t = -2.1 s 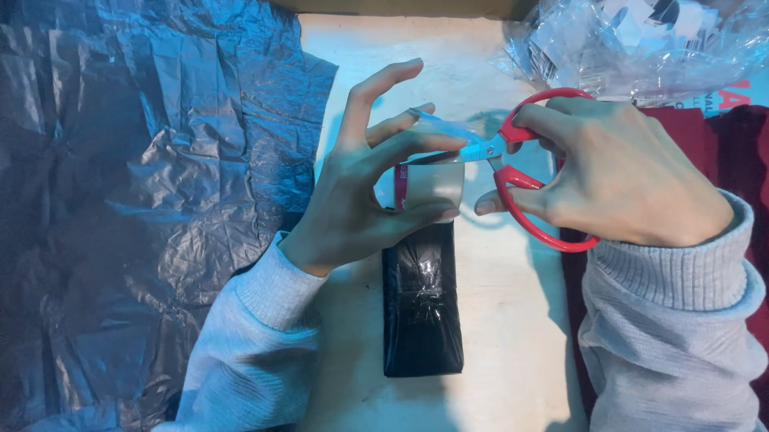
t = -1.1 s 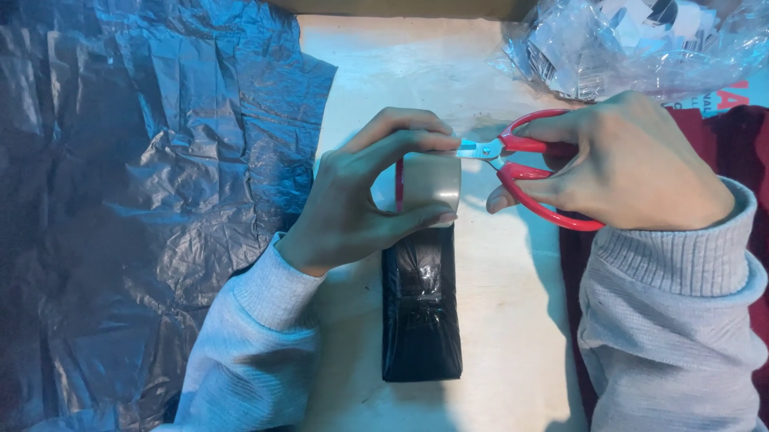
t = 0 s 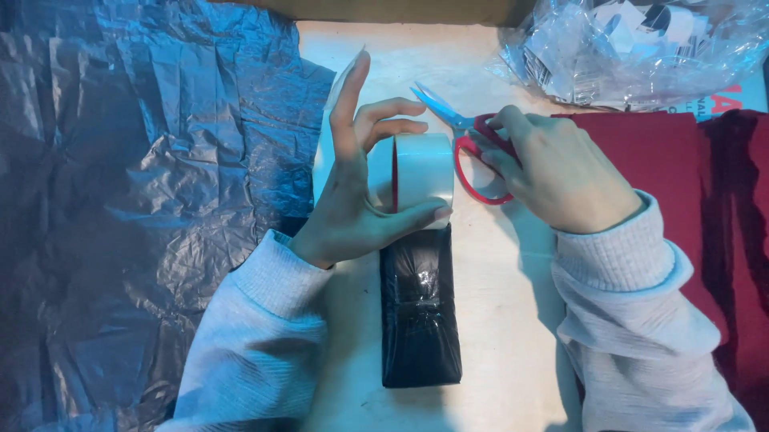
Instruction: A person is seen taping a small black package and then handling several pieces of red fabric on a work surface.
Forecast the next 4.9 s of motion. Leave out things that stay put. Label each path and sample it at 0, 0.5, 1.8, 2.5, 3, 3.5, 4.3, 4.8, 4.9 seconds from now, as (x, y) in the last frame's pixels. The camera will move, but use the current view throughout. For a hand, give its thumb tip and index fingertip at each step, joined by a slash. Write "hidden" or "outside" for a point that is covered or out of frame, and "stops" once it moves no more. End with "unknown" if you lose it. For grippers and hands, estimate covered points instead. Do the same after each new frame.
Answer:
red-handled scissors: (471, 138) (486, 142) stops
roll of clear packing tape: (423, 175) (429, 155) (470, 109) stops
small black wrapped package: (419, 307) (419, 307) (419, 307) (424, 300) (414, 244) (400, 210) (398, 201) stops
strip of clear tape: (339, 86) (312, 97) (461, 173) (468, 158) (458, 125) (434, 196) (416, 202) stops
left hand: (441, 219)/(361, 66) (437, 232)/(325, 78) (427, 167)/(444, 165) (434, 247)/(406, 205) (374, 142)/(385, 117) (394, 169)/(378, 104) (392, 180)/(371, 102) (401, 193)/(370, 102) (401, 193)/(372, 101)
right hand: (481, 146)/(508, 145) (443, 179)/(455, 186) (478, 162)/(481, 176) (440, 240)/(466, 183) (426, 190)/(483, 144) (473, 195)/(471, 207) (441, 194)/(445, 210) stops

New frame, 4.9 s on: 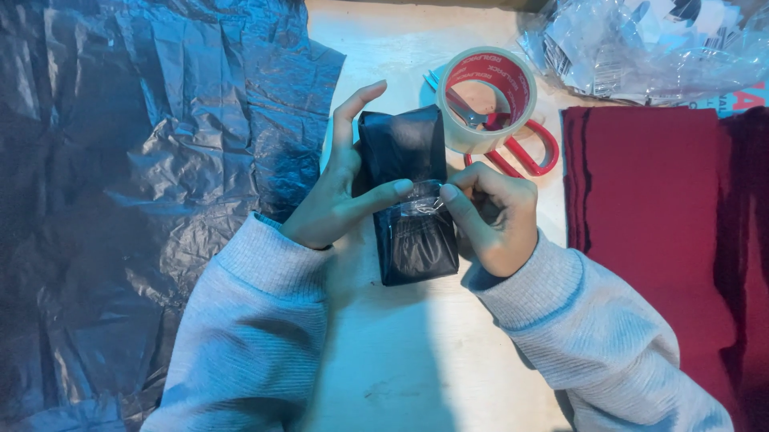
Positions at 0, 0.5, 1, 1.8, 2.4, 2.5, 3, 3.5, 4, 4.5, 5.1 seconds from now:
small black wrapped package: (408, 196) (406, 197) (406, 197) (405, 199) (404, 199) (404, 200) (406, 200) (410, 211) (406, 246) (407, 250) (410, 261)
left hand: (410, 186)/(381, 86) (416, 203)/(382, 86) (417, 205)/(380, 85) (413, 201)/(375, 78) (417, 206)/(380, 80) (417, 210)/(385, 80) (413, 187)/(387, 86) (413, 174)/(409, 125) (415, 178)/(418, 165) (390, 155)/(405, 159) (406, 177)/(398, 186)
right hand: (445, 189)/(450, 202) (445, 188)/(449, 202) (463, 174)/(450, 200) (431, 189)/(456, 153) (439, 183)/(458, 144) (420, 195)/(454, 144) (447, 179)/(456, 146) (435, 187)/(463, 144) (440, 177)/(454, 138) (449, 168)/(447, 146) (429, 171)/(424, 178)

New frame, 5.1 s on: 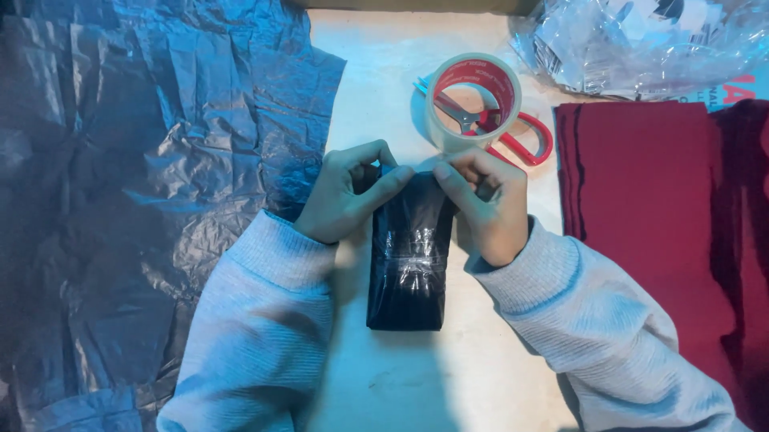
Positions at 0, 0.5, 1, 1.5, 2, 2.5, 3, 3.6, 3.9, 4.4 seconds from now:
roll of clear packing tape: (473, 102) (473, 102) (473, 102) (473, 102) (473, 102) (473, 102) (473, 102) (462, 106) (460, 98) (426, 132)
small black wrapped package: (410, 250) (416, 228) (405, 144) (420, 228) (422, 152) (356, 191) (395, 187) (415, 241) stops
left hand: (405, 173)/(399, 183) (397, 170)/(392, 144) (322, 121)/(320, 107) (413, 201)/(422, 145) (390, 163)/(372, 95) (328, 128)/(399, 108) (362, 138)/(359, 96) (389, 151)/(386, 152) (375, 139)/(386, 126) (396, 172)/(402, 134)
right hand: (426, 165)/(422, 173) (459, 171)/(452, 137) (454, 202)/(505, 107) (457, 174)/(481, 138) (442, 180)/(485, 119) (405, 217)/(384, 198) (431, 225)/(419, 166) (452, 144)/(462, 114) (463, 149)/(486, 131) (430, 179)/(442, 157)

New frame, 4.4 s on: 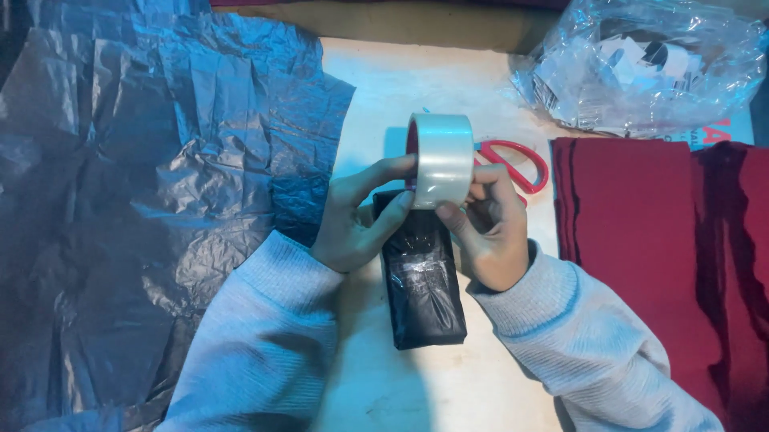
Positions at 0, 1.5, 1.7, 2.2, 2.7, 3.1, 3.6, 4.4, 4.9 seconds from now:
left hand: (409, 196)/(416, 160) (414, 187)/(415, 187) (405, 184)/(410, 181) (407, 187)/(433, 195) (423, 184)/(434, 181) (425, 193)/(408, 142) (415, 186)/(417, 149) (405, 179)/(407, 150) (410, 189)/(416, 170)
right hand: (440, 204)/(452, 184) (429, 207)/(446, 188) (428, 209)/(445, 190) (431, 208)/(448, 189) (430, 207)/(448, 188) (437, 200)/(452, 182) (436, 194)/(448, 172) (432, 200)/(444, 177) (430, 191)/(441, 168)

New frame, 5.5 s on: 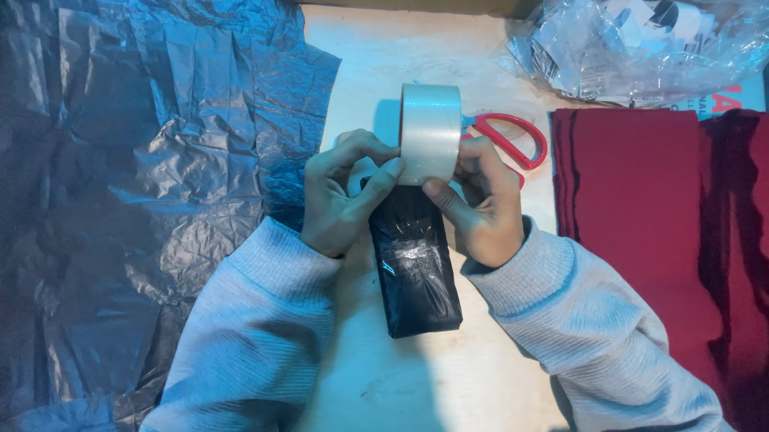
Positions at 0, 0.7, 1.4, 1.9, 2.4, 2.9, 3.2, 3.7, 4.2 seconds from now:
left hand: (394, 161)/(398, 154) (398, 163)/(403, 152) (425, 171)/(401, 134) (393, 162)/(411, 160) (385, 153)/(398, 163) (421, 168)/(432, 150) (397, 158)/(423, 155) (376, 161)/(400, 167) (372, 159)/(388, 161)
right hand: (421, 179)/(433, 155) (424, 179)/(436, 157) (426, 178)/(442, 155) (436, 180)/(450, 158) (432, 185)/(454, 172) (434, 179)/(451, 163) (434, 184)/(451, 167) (423, 189)/(445, 177) (429, 187)/(444, 172)

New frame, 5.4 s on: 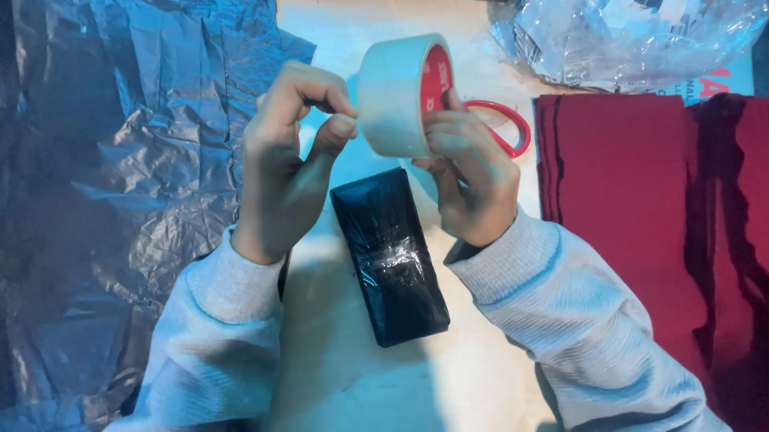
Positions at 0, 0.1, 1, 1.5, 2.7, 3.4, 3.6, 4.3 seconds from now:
red-handled scissors: (490, 122) (490, 122) (490, 122) (490, 122) (487, 112) (522, 184) (515, 205) (470, 186)
roll of clear packing tape: (405, 96) (415, 80) (453, 72) (430, 84) (413, 109) (409, 100) (408, 97) (403, 91)
left hand: (344, 116)/(345, 113) (275, 98)/(311, 83) (408, 160)/(378, 105) (427, 168)/(417, 109) (376, 133)/(365, 64) (368, 127)/(341, 62) (371, 121)/(341, 64) (368, 125)/(349, 57)
right hand: (424, 150)/(422, 149) (451, 134)/(442, 134) (473, 140)/(457, 140) (437, 146)/(442, 146) (494, 140)/(508, 93) (573, 142)/(465, 187) (509, 140)/(461, 206) (508, 186)/(445, 203)

